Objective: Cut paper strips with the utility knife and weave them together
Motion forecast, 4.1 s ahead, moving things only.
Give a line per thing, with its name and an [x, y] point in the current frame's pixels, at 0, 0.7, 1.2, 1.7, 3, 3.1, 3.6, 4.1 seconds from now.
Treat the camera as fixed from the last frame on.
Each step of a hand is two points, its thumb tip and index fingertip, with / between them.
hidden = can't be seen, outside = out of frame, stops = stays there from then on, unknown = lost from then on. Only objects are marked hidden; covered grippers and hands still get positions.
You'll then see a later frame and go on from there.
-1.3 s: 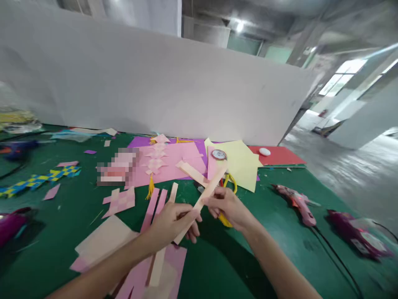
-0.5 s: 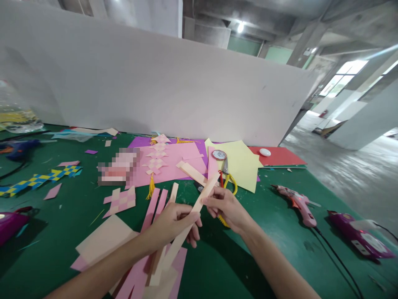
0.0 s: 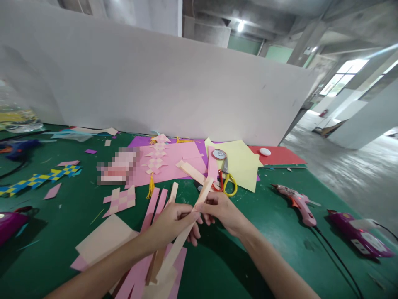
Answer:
narrow peach paper strip: [189, 224] [189, 223] [187, 226] [187, 231] [178, 241] [178, 241] [187, 237] [217, 207]
left hand: [202, 212]/[201, 225] [203, 212]/[202, 226] [200, 210]/[200, 222] [201, 216]/[201, 230] [200, 215]/[198, 233] [200, 214]/[199, 234] [203, 226]/[202, 245] [203, 228]/[201, 250]
right hand: [196, 206]/[199, 213] [195, 206]/[199, 213] [196, 208]/[202, 213] [200, 203]/[206, 209] [217, 184]/[223, 192] [215, 185]/[217, 192] [214, 194]/[222, 201] [242, 176]/[251, 187]

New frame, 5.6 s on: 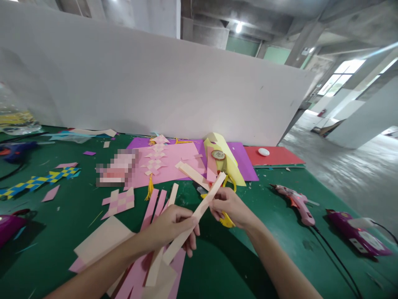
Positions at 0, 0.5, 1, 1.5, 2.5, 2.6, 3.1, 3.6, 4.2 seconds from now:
narrow peach paper strip: [197, 217] [185, 234] [181, 239] [193, 226] [175, 198] [175, 199] [172, 198] [172, 198] [171, 212]
left hand: [202, 219]/[199, 237] [201, 220]/[195, 237] [201, 220]/[196, 236] [191, 197]/[191, 203] [171, 180]/[170, 184] [171, 180]/[169, 184] [165, 173]/[165, 178] [164, 172]/[165, 178] [176, 184]/[176, 181]
right hand: [209, 207]/[207, 209] [209, 205]/[207, 207] [218, 197]/[219, 198] [192, 208]/[194, 215] [192, 225]/[197, 224] [192, 227]/[196, 225] [193, 231]/[196, 228] [193, 233]/[196, 229] [189, 236]/[193, 238]

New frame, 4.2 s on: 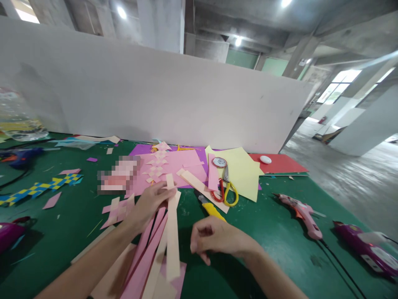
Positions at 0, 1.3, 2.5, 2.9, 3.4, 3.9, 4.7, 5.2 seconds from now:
narrow peach paper strip: [172, 223] [175, 243] [176, 247] stops
wide peach paper strip: [203, 189] hidden [203, 170] [200, 177] [182, 192] [165, 187] [190, 214] [181, 199]
yellow utility knife: [216, 214] [216, 214] [216, 214] [216, 214] hidden hidden [220, 227] [224, 234]
left hand: [178, 193]/[178, 189] [178, 198]/[179, 189] [176, 197]/[179, 189] [174, 189]/[181, 187] [188, 204]/[189, 190] [167, 185]/[179, 187] [190, 213]/[188, 187] [181, 196]/[181, 188]

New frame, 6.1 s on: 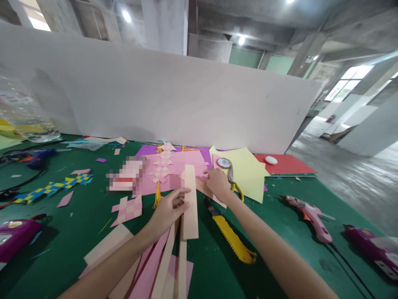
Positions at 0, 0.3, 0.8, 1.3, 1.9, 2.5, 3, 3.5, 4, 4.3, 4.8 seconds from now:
yellow utility knife: [231, 235] [231, 235] [231, 235] [225, 229] [242, 262] [233, 269] [219, 278] [217, 275] [220, 266] [223, 259] [228, 280]
left hand: [191, 202]/[191, 191] [191, 208]/[194, 195] [194, 214]/[196, 198] [200, 223]/[205, 207] [202, 243]/[207, 209] [202, 239]/[206, 208] [196, 223]/[204, 206] [196, 223]/[204, 207] [196, 224]/[205, 207] [199, 232]/[204, 208] [200, 242]/[204, 207]
right hand: [207, 176]/[204, 174] [202, 184]/[202, 184] [211, 192]/[208, 188] [222, 230]/[218, 212] [249, 270]/[229, 246] [241, 277]/[222, 251] [225, 285]/[213, 255] [227, 285]/[211, 256] [227, 274]/[212, 247] [230, 266]/[215, 240] [238, 287]/[219, 259]

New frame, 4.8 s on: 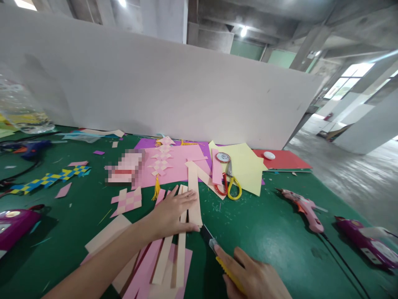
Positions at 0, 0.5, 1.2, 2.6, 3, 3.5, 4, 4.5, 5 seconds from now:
wide peach paper strip: [194, 195] [194, 195] [194, 195] [195, 200] [197, 211] [197, 212] [197, 212] [198, 221] [197, 226]
yellow utility knife: [225, 266] [215, 249] [215, 247] [213, 234] [216, 248] [215, 237] [212, 223] [214, 230] [213, 230]
left hand: [198, 231]/[202, 199] [199, 228]/[202, 198] [197, 220]/[203, 198] [199, 225]/[204, 208] [202, 240]/[204, 205] [201, 239]/[204, 199] [200, 238]/[204, 200] [204, 237]/[205, 207] [201, 239]/[203, 199]
right hand: [234, 272]/[216, 247] [219, 254]/[206, 231] [221, 252]/[207, 231] [216, 237]/[205, 217] [222, 253]/[208, 231] [218, 239]/[207, 220] [214, 225]/[206, 208] [216, 233]/[206, 214] [215, 232]/[206, 214]

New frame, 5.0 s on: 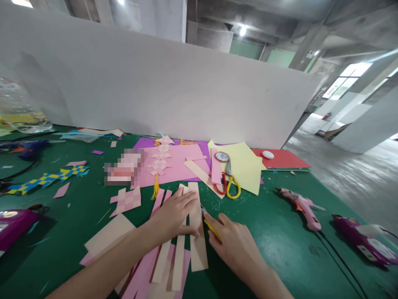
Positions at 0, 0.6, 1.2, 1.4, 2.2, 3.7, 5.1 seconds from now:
wide peach paper strip: [197, 223] [197, 223] [197, 223] [197, 223] [197, 223] [197, 223] [168, 181]
wide peach paper strip: hidden hidden hidden hidden hidden [201, 218] [200, 166]
yellow utility knife: [212, 229] [210, 214] [207, 204] [208, 203] [217, 196] [220, 211] [220, 211]
left hand: [200, 238]/[202, 198] [202, 237]/[202, 198] [201, 237]/[203, 198] [201, 236]/[203, 198] [200, 237]/[202, 198] [194, 211]/[202, 208] [168, 176]/[171, 178]
right hand: [214, 231]/[205, 213] [211, 214]/[203, 199] [207, 203]/[202, 191] [208, 204]/[202, 190] [217, 199]/[211, 185] [207, 228]/[209, 216] [221, 167]/[212, 166]

